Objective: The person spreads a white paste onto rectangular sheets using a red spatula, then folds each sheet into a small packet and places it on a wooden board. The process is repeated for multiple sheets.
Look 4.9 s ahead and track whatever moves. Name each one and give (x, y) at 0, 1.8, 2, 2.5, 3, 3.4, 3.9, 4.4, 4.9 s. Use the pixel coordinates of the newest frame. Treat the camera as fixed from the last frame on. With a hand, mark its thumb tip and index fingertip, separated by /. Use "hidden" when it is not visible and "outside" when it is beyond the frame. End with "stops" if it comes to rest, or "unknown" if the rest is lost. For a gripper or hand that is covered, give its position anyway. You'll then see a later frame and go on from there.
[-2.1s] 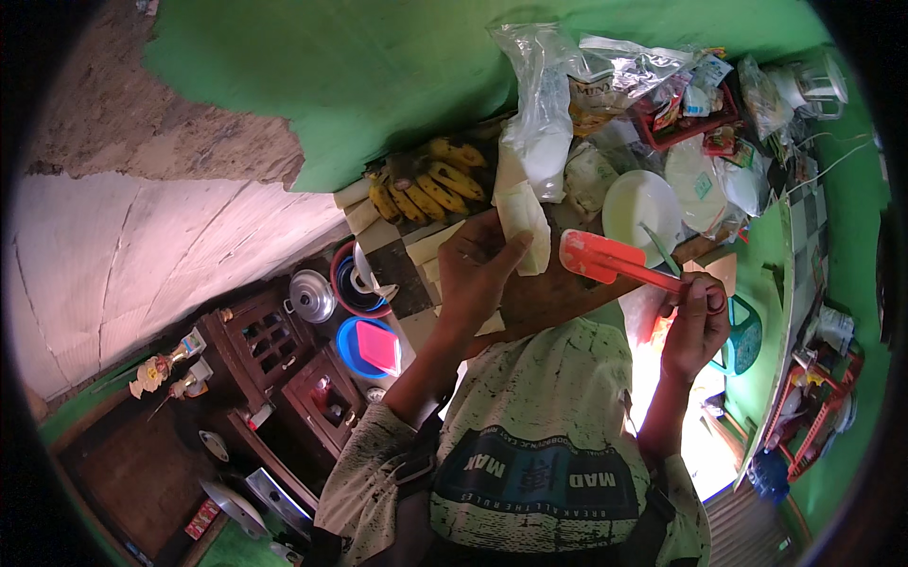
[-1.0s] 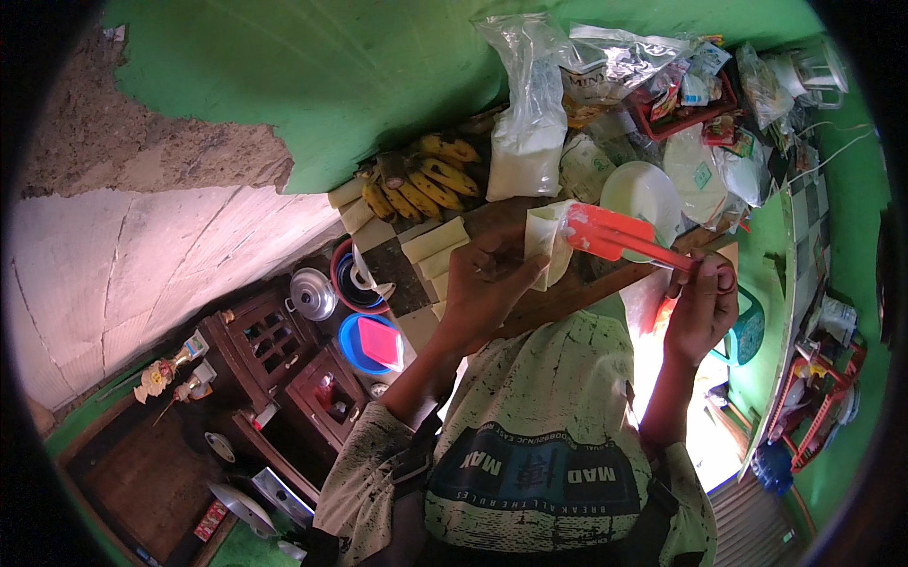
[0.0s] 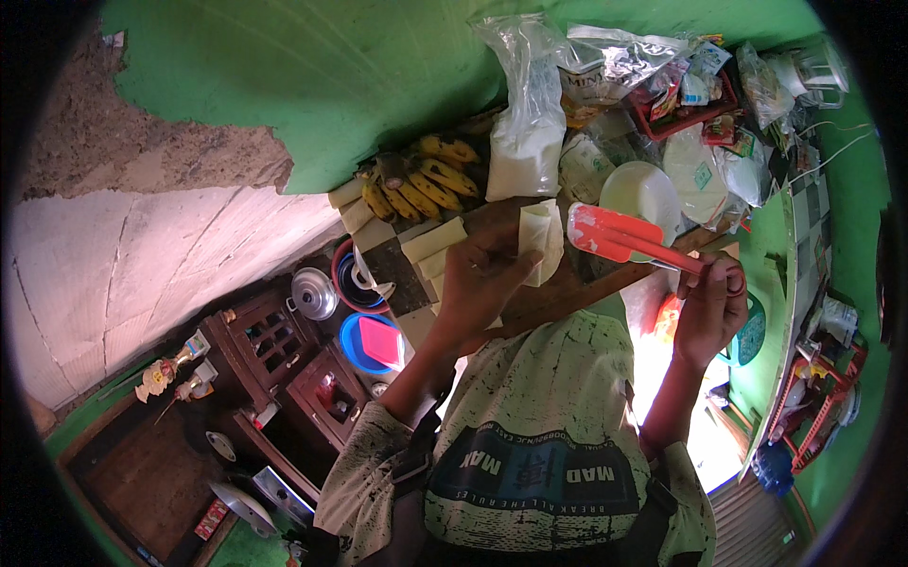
red spatula: (636, 244) (660, 240) stops
pale rolled pastry wrapper: (539, 241) (496, 267) (499, 259) (511, 263) (528, 281) (527, 278) (518, 271) (483, 270) (468, 271)
left hand: (536, 256)/(533, 229) (501, 269)/(495, 247) (532, 270)/(506, 244) (521, 269)/(515, 248) (532, 289)/(536, 271) (540, 294)/(528, 266) (518, 301)/(500, 275) (484, 301)/(468, 275) (466, 299)/(451, 273)
right hand: (716, 267)/(709, 266) (697, 266)/(697, 262) (693, 265)/(696, 260) (665, 264)/(680, 251) (542, 281)/(541, 267) (540, 272)/(539, 260) (532, 263)/(533, 255) (501, 253)/(500, 246) (485, 265)/(483, 240)

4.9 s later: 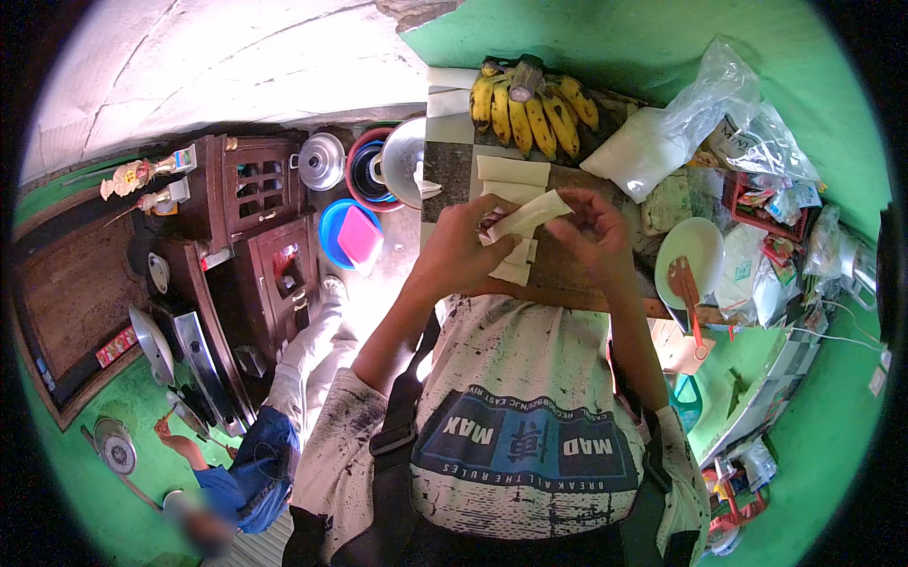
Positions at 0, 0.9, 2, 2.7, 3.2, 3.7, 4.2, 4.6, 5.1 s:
pale rolled pastry wrapper: (529, 217) (539, 229) (589, 193) stops
pale rolled pastry wrapper: (448, 102) (448, 102) (458, 101) (431, 147) (509, 248) (542, 275) (549, 283) (531, 285) (555, 288)
left hand: (514, 242)/(510, 210) (524, 231)/(525, 178) (455, 118)/(453, 91) (422, 141)/(429, 131) (490, 264)/(505, 219) (528, 271)/(535, 253) (544, 274)/(551, 270) (541, 270)/(546, 265) (562, 272)/(562, 262)
right hand: (552, 222)/(560, 199) (548, 242)/(552, 225) (594, 197)/(599, 196) (598, 202)/(617, 198) (537, 273)/(548, 235) (547, 289)/(559, 270) (556, 292)/(563, 276) (563, 281)/(564, 267) (589, 293)/(595, 274)

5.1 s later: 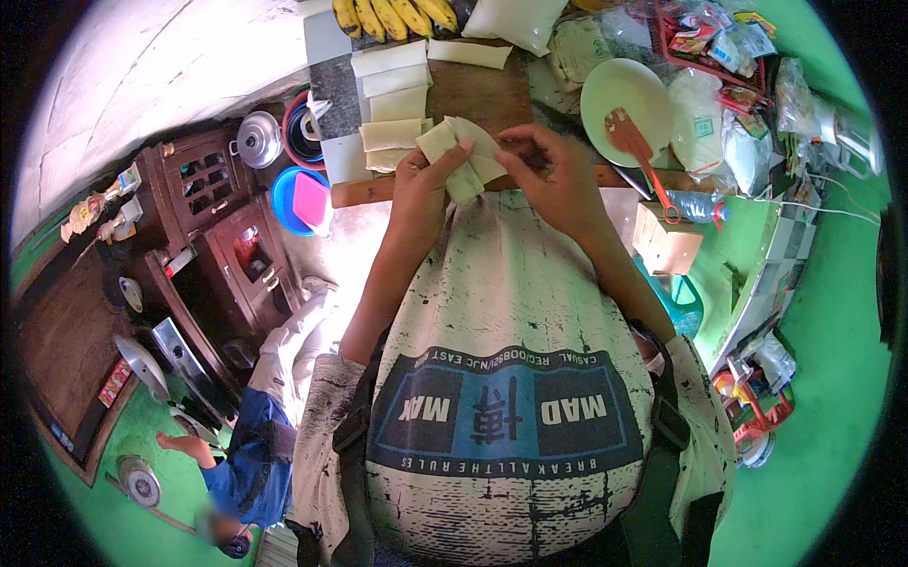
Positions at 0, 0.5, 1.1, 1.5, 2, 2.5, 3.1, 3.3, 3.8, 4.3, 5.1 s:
red spatula: (638, 153) (638, 153) (650, 150) (639, 167) (668, 141) (663, 143) (662, 132) (652, 129) (643, 122) (628, 134) (606, 145)
pale rolled pastry wrapper: (455, 159) (494, 141) (518, 158) (527, 157) (563, 134) (591, 124) (584, 131) (586, 133) (579, 141) (549, 140) (509, 131)
left hand: (465, 144)/(469, 139) (511, 128)/(505, 124) (516, 140)/(522, 135) (515, 145)/(524, 137) (556, 120)/(554, 115) (590, 112)/(588, 106) (578, 115)/(575, 110) (581, 118)/(578, 115) (574, 127)/(572, 121) (533, 127)/(540, 117) (492, 118)/(497, 106)
right hand: (504, 160)/(506, 139) (654, 199)/(683, 176) (683, 187)/(685, 173) (669, 215)/(671, 201) (727, 200)/(719, 184) (726, 193)/(715, 181) (729, 180)/(719, 167) (723, 173)/(710, 162) (720, 172)/(706, 159) (705, 170)/(689, 161) (691, 156)/(673, 152)

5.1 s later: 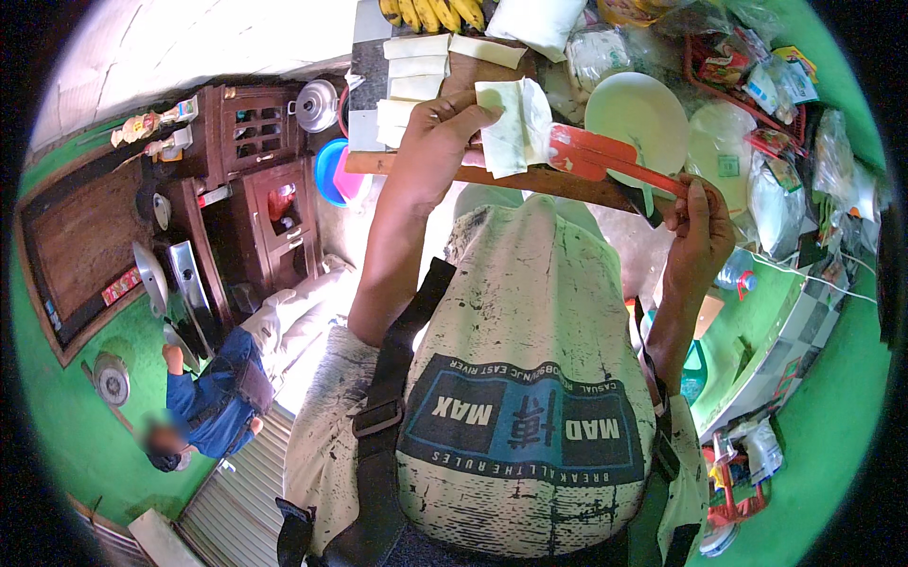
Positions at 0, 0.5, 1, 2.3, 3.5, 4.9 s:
red spatula: (613, 162) (597, 177) (543, 234) (551, 209) (543, 194) (650, 164)
pale rolled pastry wrapper: (509, 126) (498, 128) (469, 126) (439, 116) (453, 127) (488, 128)
left hand: (492, 110)/(503, 102) (483, 110)/(491, 109) (463, 106)/(467, 97) (417, 97)/(431, 89) (436, 107)/(444, 103) (471, 108)/(483, 113)
right hand: (699, 185)/(683, 179) (655, 258)/(657, 243) (619, 308)/(601, 297) (609, 287)/(597, 285) (597, 277)/(584, 270) (673, 229)/(679, 218)

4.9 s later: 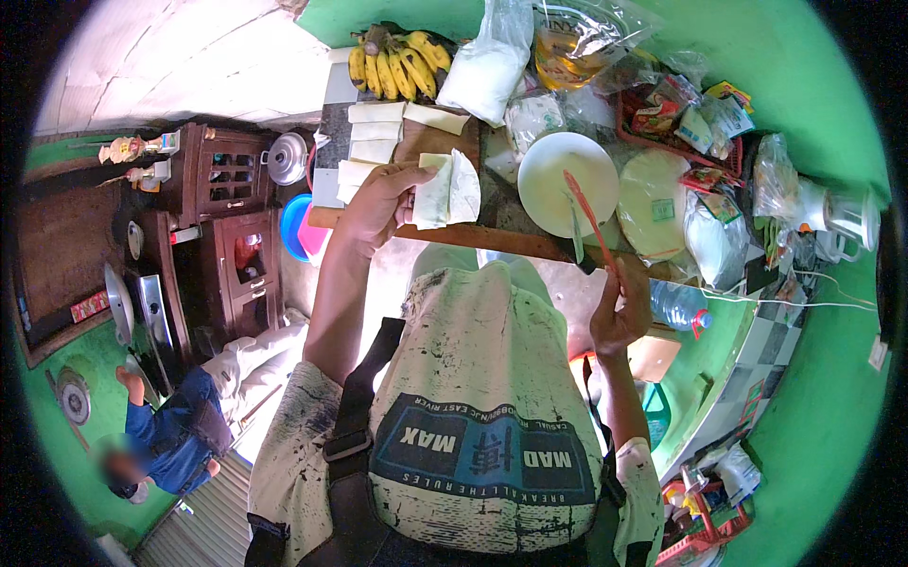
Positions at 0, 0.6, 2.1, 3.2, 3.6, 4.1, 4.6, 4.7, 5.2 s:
red spatula: (589, 217) (582, 217) (547, 203) (586, 203) (580, 208) (574, 202) stops
pale rolled pastry wrapper: (443, 190) (440, 194) (468, 199) (462, 195) (450, 175) (447, 156) (448, 168) (441, 166) (419, 198)
left hand: (429, 172)/(439, 177) (423, 176)/(436, 178) (450, 188)/(461, 180) (428, 177)/(462, 171) (410, 153)/(451, 146) (412, 143)/(453, 133) (436, 159)/(443, 149) (432, 160)/(433, 151) (407, 194)/(408, 183)
right hand: (612, 273)/(617, 263) (631, 255)/(629, 249) (625, 239)/(622, 225) (645, 247)/(643, 239) (629, 252)/(635, 241) (625, 244)/(657, 237) (604, 184)/(617, 172) (602, 179)/(616, 165) (432, 209)/(445, 200)

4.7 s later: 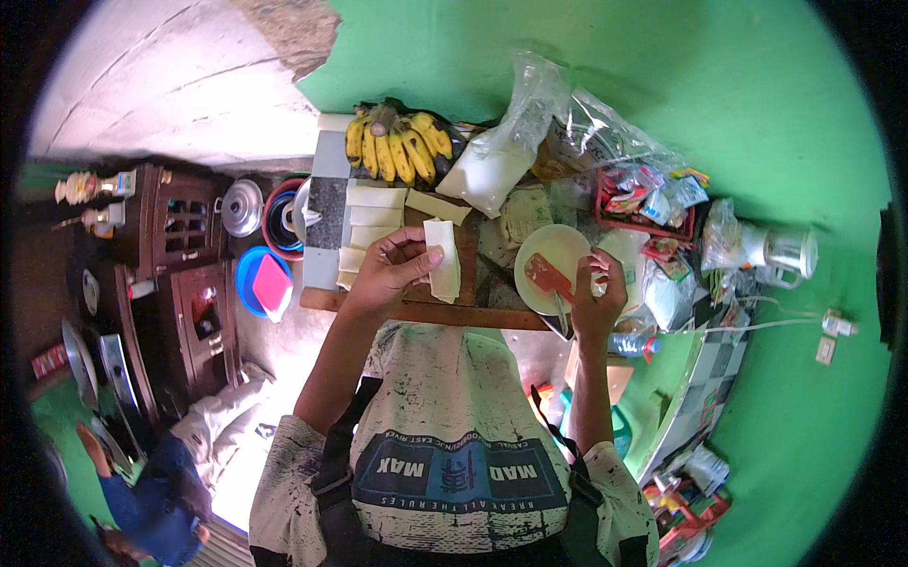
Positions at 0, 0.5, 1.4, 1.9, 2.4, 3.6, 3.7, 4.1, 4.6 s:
pale rolled pastry wrapper: (443, 259) (421, 288) (417, 281) (406, 266) (409, 252) (447, 247) (447, 243) (439, 236) (437, 236)
pale rolled pastry wrapper: (335, 122) (335, 122) (335, 122) (335, 122) (335, 122) (351, 123) (352, 123) (328, 153) (340, 231)
left hand: (436, 255)/(433, 242) (412, 286)/(408, 272) (379, 278)/(389, 283) (369, 267)/(378, 273) (385, 254)/(383, 251) (352, 148)/(351, 126) (350, 152)/(349, 128) (335, 160)/(321, 130) (339, 214)/(351, 205)
right hand: (579, 263)/(590, 250) (437, 300)/(444, 289) (432, 286)/(433, 275) (423, 273)/(427, 263) (430, 264)/(435, 239) (465, 250)/(486, 234) (466, 247)/(489, 232) (446, 246)/(487, 232) (426, 259)/(463, 237)

